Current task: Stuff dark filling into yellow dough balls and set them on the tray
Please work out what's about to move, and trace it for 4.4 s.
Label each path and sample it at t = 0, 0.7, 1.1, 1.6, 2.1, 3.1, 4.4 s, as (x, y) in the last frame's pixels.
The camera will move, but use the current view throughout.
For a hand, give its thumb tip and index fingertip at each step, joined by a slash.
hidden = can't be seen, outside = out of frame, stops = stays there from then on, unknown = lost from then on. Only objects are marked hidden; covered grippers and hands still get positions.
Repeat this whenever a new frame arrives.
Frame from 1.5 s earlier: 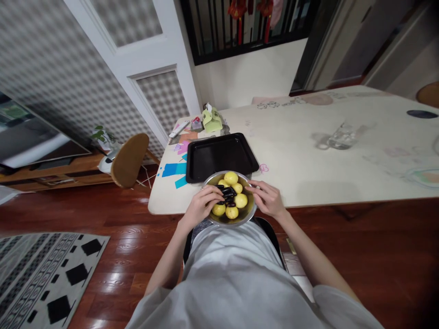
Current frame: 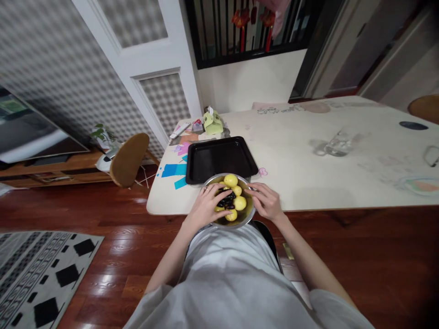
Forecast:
bunch of dark oblong pieces: (227, 199) (228, 200) (229, 200) (228, 201) (229, 203) (206, 178) (210, 186)
left hand: (232, 214)/(234, 192) (237, 211)/(235, 193) (234, 211)/(233, 193) (234, 210)/(234, 193) (234, 209)/(236, 198) (217, 180)/(213, 173) (219, 191)/(218, 188)

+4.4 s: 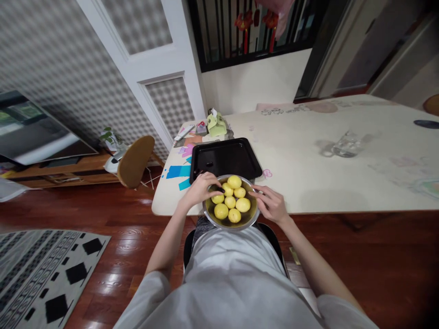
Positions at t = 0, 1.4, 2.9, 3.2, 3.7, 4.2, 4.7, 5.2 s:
steel bowl: (231, 202) (231, 204) (234, 153) (232, 150) (234, 142) (249, 144) (242, 203) (232, 202)
bunch of dark oblong pieces: (214, 187) (201, 176) stops
yellow ball: (243, 205) (243, 205) (243, 205) (243, 205) (243, 205) (243, 205) (243, 205) (245, 162)
yellow ball: (221, 211) (221, 211) hidden hidden hidden (230, 162) (225, 163) (225, 163)
yellow ball: (235, 182) (235, 182) (240, 141) (236, 139) (237, 143) (238, 146) (239, 150) (239, 150)
left hand: (223, 193)/(221, 190) (210, 160)/(213, 159) (247, 163)/(227, 143) (245, 164)/(225, 146) (245, 167)/(225, 148) (238, 161)/(225, 151) (204, 173)/(205, 165) (203, 187)/(212, 184)
right hand: (257, 199)/(247, 195) (254, 194)/(253, 191) (248, 141)/(245, 139) (243, 139)/(240, 134) (248, 138)/(243, 131) (269, 133)/(263, 127) (250, 177)/(247, 178) (247, 167)/(241, 165)

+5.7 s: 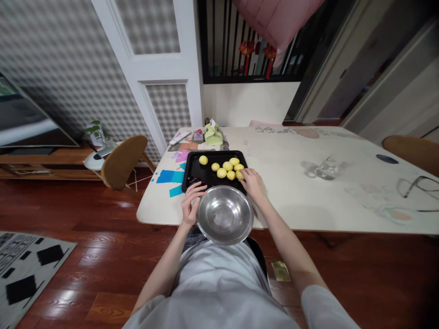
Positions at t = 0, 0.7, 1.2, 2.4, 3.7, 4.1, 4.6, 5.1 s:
yellow ball: (240, 175) (234, 203) (231, 209) (228, 205) stops
yellow ball: (222, 173) (222, 173) (222, 173) (222, 172) (219, 201) stops
left hand: (199, 199)/(207, 195) (201, 200)/(208, 198) (203, 201)/(209, 199) (219, 178)/(227, 172) (219, 206)/(220, 198) (216, 205)/(222, 191) (217, 206)/(222, 194) (213, 199)/(216, 194)
right hand: (241, 178)/(238, 173) (240, 208)/(230, 203) (235, 214)/(228, 210) (235, 215)/(223, 206) (235, 217)/(223, 205) (234, 215)/(225, 201) stops

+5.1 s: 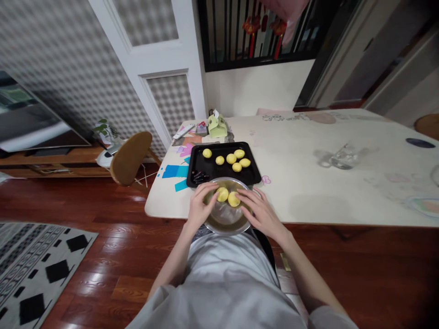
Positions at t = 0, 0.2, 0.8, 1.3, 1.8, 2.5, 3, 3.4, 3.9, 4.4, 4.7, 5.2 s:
yellow ball: (222, 195) (217, 198) (217, 198) (217, 198) (217, 198) (207, 201) (211, 203) (211, 201) (220, 207) (226, 210) (231, 212) (231, 214)
yellow ball: (237, 167) (237, 167) (236, 166) (222, 194) stops
left hand: (217, 194)/(220, 189) (197, 191)/(205, 190) (201, 197)/(212, 194) stops
right hand: (242, 207)/(232, 195) (248, 185)/(238, 176) (239, 170)/(231, 167) (227, 210)/(217, 205) (220, 205)/(216, 206) (219, 211)/(208, 201) (221, 212)/(211, 203) (218, 210)/(208, 196) (224, 211)/(213, 196) (231, 215)/(220, 206) (234, 215)/(225, 208) (240, 214)/(230, 208)

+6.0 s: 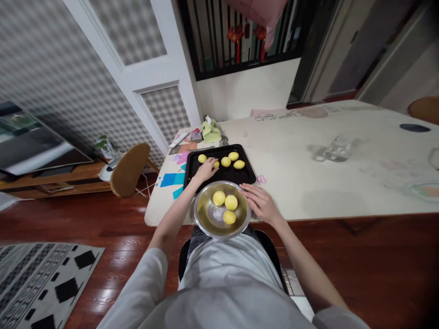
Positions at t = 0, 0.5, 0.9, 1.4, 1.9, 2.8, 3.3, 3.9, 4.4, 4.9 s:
yellow ball: (215, 164) (206, 175) (209, 203) stops
yellow ball: (226, 162) (226, 162) (226, 162) (226, 162) (226, 162) (227, 162) (223, 165) (216, 217) stops
left hand: (218, 169)/(219, 163) (210, 179)/(207, 169) (210, 207)/(212, 199) (210, 211)/(214, 200) (214, 212)/(218, 196) (227, 162)/(229, 159) (225, 170)/(223, 161) (218, 226)/(221, 213) (219, 223)/(222, 216) (213, 217)/(221, 211)
right hand: (247, 199)/(237, 192) (247, 199)/(237, 192) (247, 199)/(238, 193) (246, 206)/(236, 197) (246, 206)/(236, 196) (246, 206)/(237, 196) (246, 206)/(237, 196) (246, 205)/(236, 197) (246, 206)/(236, 197) (251, 184)/(244, 178)

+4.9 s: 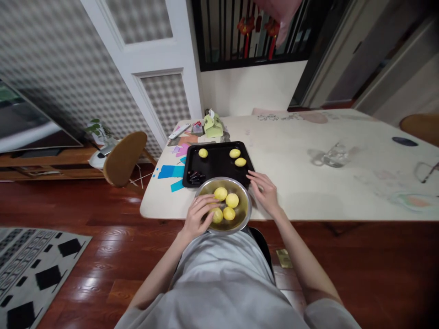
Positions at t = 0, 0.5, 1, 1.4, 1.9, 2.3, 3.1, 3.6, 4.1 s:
yellow ball: (240, 162) (239, 162) (234, 175) (224, 203) stops
left hand: (213, 213)/(221, 207) (203, 217)/(214, 207) (206, 219)/(218, 209) (206, 219)/(217, 210) (207, 220)/(216, 212) (207, 219)/(218, 209) (207, 217)/(217, 211) (206, 217)/(217, 210) (199, 160)/(201, 150)
right hand: (253, 182)/(245, 176) (242, 166)/(235, 160) (237, 181)/(229, 173) (229, 206)/(218, 200) (228, 211)/(217, 202) (228, 210)/(217, 201) (226, 213)/(218, 203) (226, 212)/(218, 201) (245, 204)/(235, 193)

